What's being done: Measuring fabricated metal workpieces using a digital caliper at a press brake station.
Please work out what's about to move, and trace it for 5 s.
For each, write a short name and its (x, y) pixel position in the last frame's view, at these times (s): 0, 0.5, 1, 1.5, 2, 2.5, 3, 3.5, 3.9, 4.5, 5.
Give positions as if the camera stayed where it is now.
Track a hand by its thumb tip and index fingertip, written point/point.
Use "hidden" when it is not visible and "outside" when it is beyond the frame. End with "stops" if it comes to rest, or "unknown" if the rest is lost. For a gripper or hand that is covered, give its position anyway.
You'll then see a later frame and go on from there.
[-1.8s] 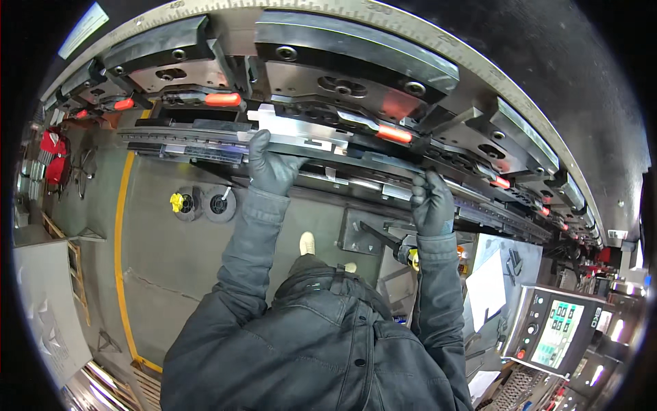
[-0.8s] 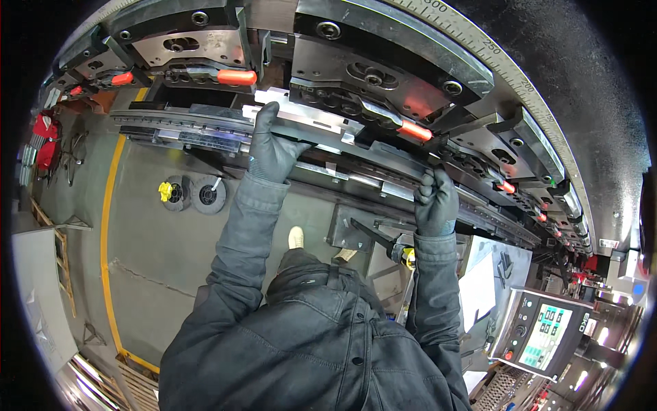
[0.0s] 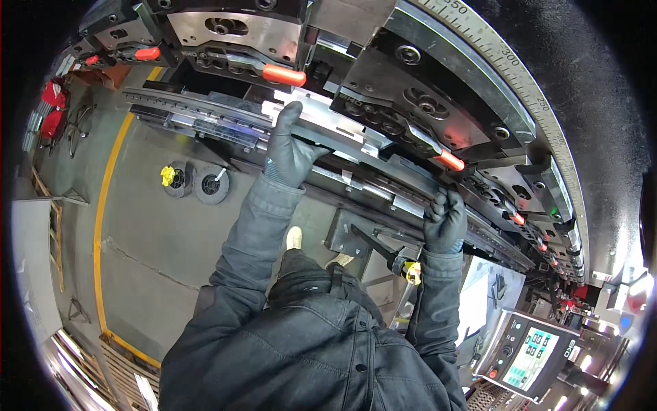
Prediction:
bent sheet metal channel: (359, 146) (358, 145) (357, 146) (346, 147) (358, 142) (362, 151) (359, 154) (360, 153) (359, 152) (363, 150) (360, 155)
left hand: (295, 101)/(310, 95) (293, 100)/(307, 99) (290, 100)/(295, 95) (270, 96)/(283, 88) (294, 95)/(300, 93) (295, 108)/(304, 102) (294, 116)/(298, 110) (297, 116)/(300, 108) (296, 113)/(299, 106) (294, 100)/(294, 103) (295, 115)/(297, 112)
right hand: (452, 189)/(444, 184) (450, 188)/(442, 182) (446, 187)/(440, 183) (428, 180)/(421, 177) (450, 179)/(441, 176) (450, 191)/(443, 188) (443, 192)/(436, 187) (443, 190)/(437, 186) (443, 190)/(437, 186) (447, 187)/(439, 180) (439, 189)/(433, 183)

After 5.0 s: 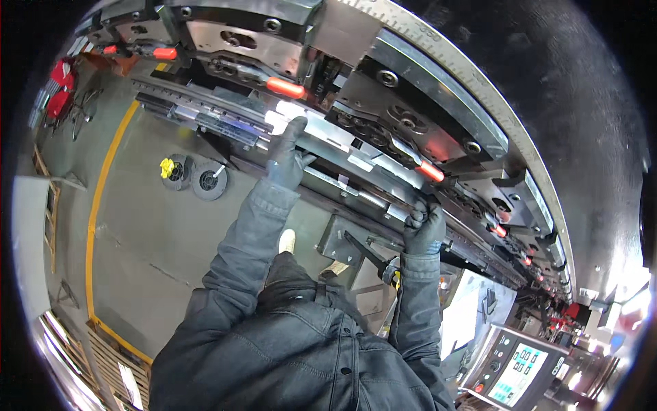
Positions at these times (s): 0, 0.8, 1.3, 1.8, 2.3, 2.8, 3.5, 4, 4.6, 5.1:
bent sheet metal channel: (357, 162) (376, 285) (405, 266) (409, 272) (435, 333) (439, 348) (438, 354) (429, 331) (432, 339) (430, 343)
digital caliper: hidden (421, 399) (421, 399) (400, 391) (441, 404) (441, 401) (435, 398) (437, 399) (437, 400) (432, 396)
left hand: (299, 120)/(300, 117) (375, 274)/(403, 272) (434, 263)/(429, 264) (414, 269)/(410, 275) (452, 335)/(459, 324) (422, 357)/(452, 353) (427, 357)/(448, 359) (433, 341)/(447, 327) (424, 347)/(445, 337) (423, 349)/(442, 348)
right hand: (432, 200)/(426, 194) (378, 338)/(379, 325) (414, 364)/(420, 372) (386, 382)/(387, 384) (404, 395)/(414, 395) (402, 387)/(418, 385) (397, 387)/(415, 387) stops

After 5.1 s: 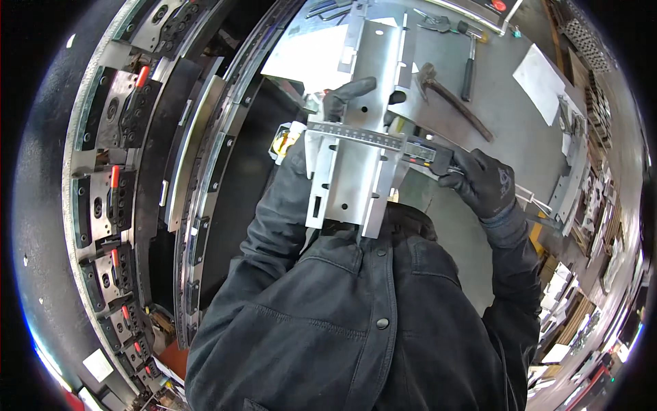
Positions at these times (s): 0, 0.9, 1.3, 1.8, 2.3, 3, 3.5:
bent sheet metal channel: (363, 113) (366, 144) (359, 145) (355, 146) (355, 131) (356, 146) (354, 151)
digital caliper: (420, 153) (470, 86) (462, 89) (457, 89) (511, 72) (460, 87) (462, 83)
left hand: (372, 126)/(380, 87) (361, 144)/(382, 144) (359, 142)/(383, 143) (360, 142)/(387, 149) (349, 126)/(381, 121) (344, 141)/(382, 135) (351, 141)/(386, 136)
right hand: (445, 176)/(454, 140) (487, 121)/(495, 93) (475, 122)/(490, 98) (471, 124)/(488, 99) (511, 110)/(526, 94) (476, 118)/(489, 91) (478, 114)/(493, 88)

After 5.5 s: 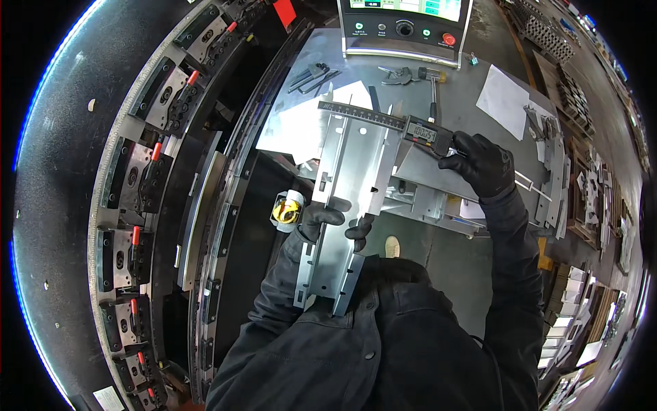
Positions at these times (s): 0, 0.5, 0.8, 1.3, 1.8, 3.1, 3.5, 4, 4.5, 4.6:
bent sheet metal channel: (339, 216) (340, 193) (343, 190) (346, 189) (338, 193) (332, 183) (332, 173) (327, 173) (324, 177) (325, 177)
digital caliper: (424, 135) (420, 94) (423, 88) (427, 86) (417, 89) (401, 182) (396, 200) (388, 193) (379, 203) (379, 204)
left hand: (335, 212)/(367, 196) (333, 168)/(371, 148) (338, 163)/(374, 141) (341, 159)/(375, 136) (329, 169)/(367, 145) (324, 167)/(353, 145) (324, 157)/(349, 134) (319, 161)/(337, 127) (313, 168)/(335, 133) (312, 169)/(336, 133)
right hand: (442, 162)/(453, 131) (441, 119)/(444, 98) (444, 112)/(447, 94) (451, 108)/(451, 89) (443, 113)/(448, 92) (432, 195)/(429, 170) (419, 215)/(416, 184) (412, 213)/(416, 177) (407, 220)/(413, 185) (406, 220)/(412, 186)

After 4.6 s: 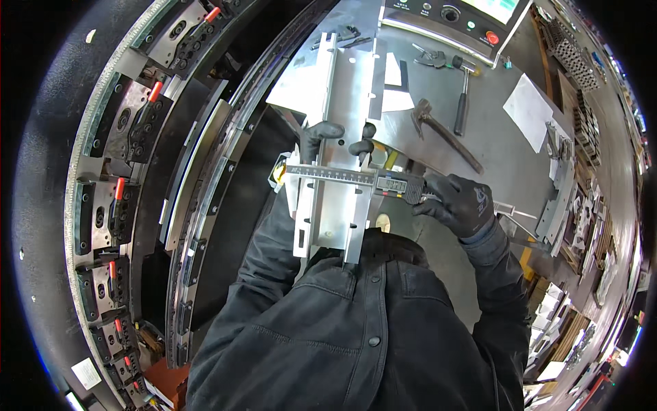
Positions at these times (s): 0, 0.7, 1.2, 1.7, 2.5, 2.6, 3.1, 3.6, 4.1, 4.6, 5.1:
bent sheet metal channel: (341, 146) (343, 145) (337, 147) (364, 163) (384, 184) (384, 185) (382, 188) (380, 188) (372, 192) (370, 198) (363, 197)
digital caliper: (393, 184) (400, 180) (390, 184) (460, 134) (455, 128) (451, 128) (457, 131) (459, 130) (447, 130) (440, 126) (434, 126)
left hand: (330, 134)/(361, 101) (335, 145)/(350, 106) (328, 133)/(363, 110) (362, 146)/(370, 123) (382, 196)/(353, 137) (384, 192)/(344, 131) (386, 189)/(352, 125) (381, 185)/(359, 128) (375, 182)/(359, 131) (374, 180)/(358, 135) (361, 174)/(354, 141)
right hand: (418, 206)/(430, 173) (419, 208)/(431, 173) (417, 207)/(427, 173) (463, 168)/(474, 143) (473, 152)/(480, 125) (470, 152)/(477, 124) (471, 156)/(482, 125) (472, 152)/(485, 121) (463, 151)/(478, 121) (459, 152)/(475, 124) (457, 152)/(474, 129)

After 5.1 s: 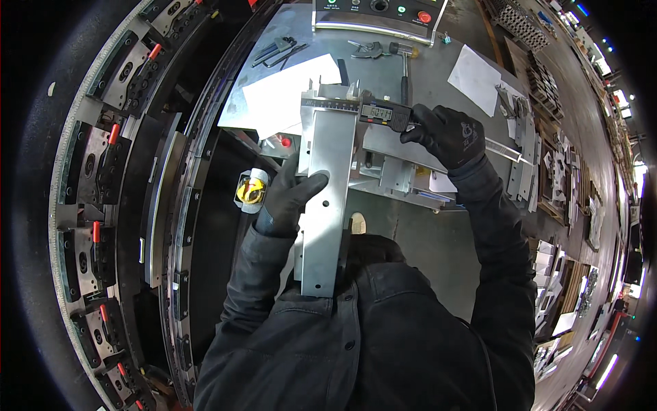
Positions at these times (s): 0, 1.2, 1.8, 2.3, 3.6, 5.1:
bent sheet metal channel: (325, 197) (329, 195) (329, 196) (337, 198) (312, 149) (337, 180)
digital caliper: (380, 113) (388, 96) (385, 100) (396, 105) (418, 86) (375, 106)
left hand: (317, 176)/(306, 145) (315, 198)/(344, 166) (315, 201)/(341, 165) (314, 188)/(339, 157) (318, 149)/(298, 113) (335, 161)/(332, 129)
right hand: (408, 132)/(419, 106) (418, 117)/(423, 89) (414, 121)/(421, 95) (418, 126)/(425, 99) (435, 110)/(439, 80) (411, 117)/(400, 91)

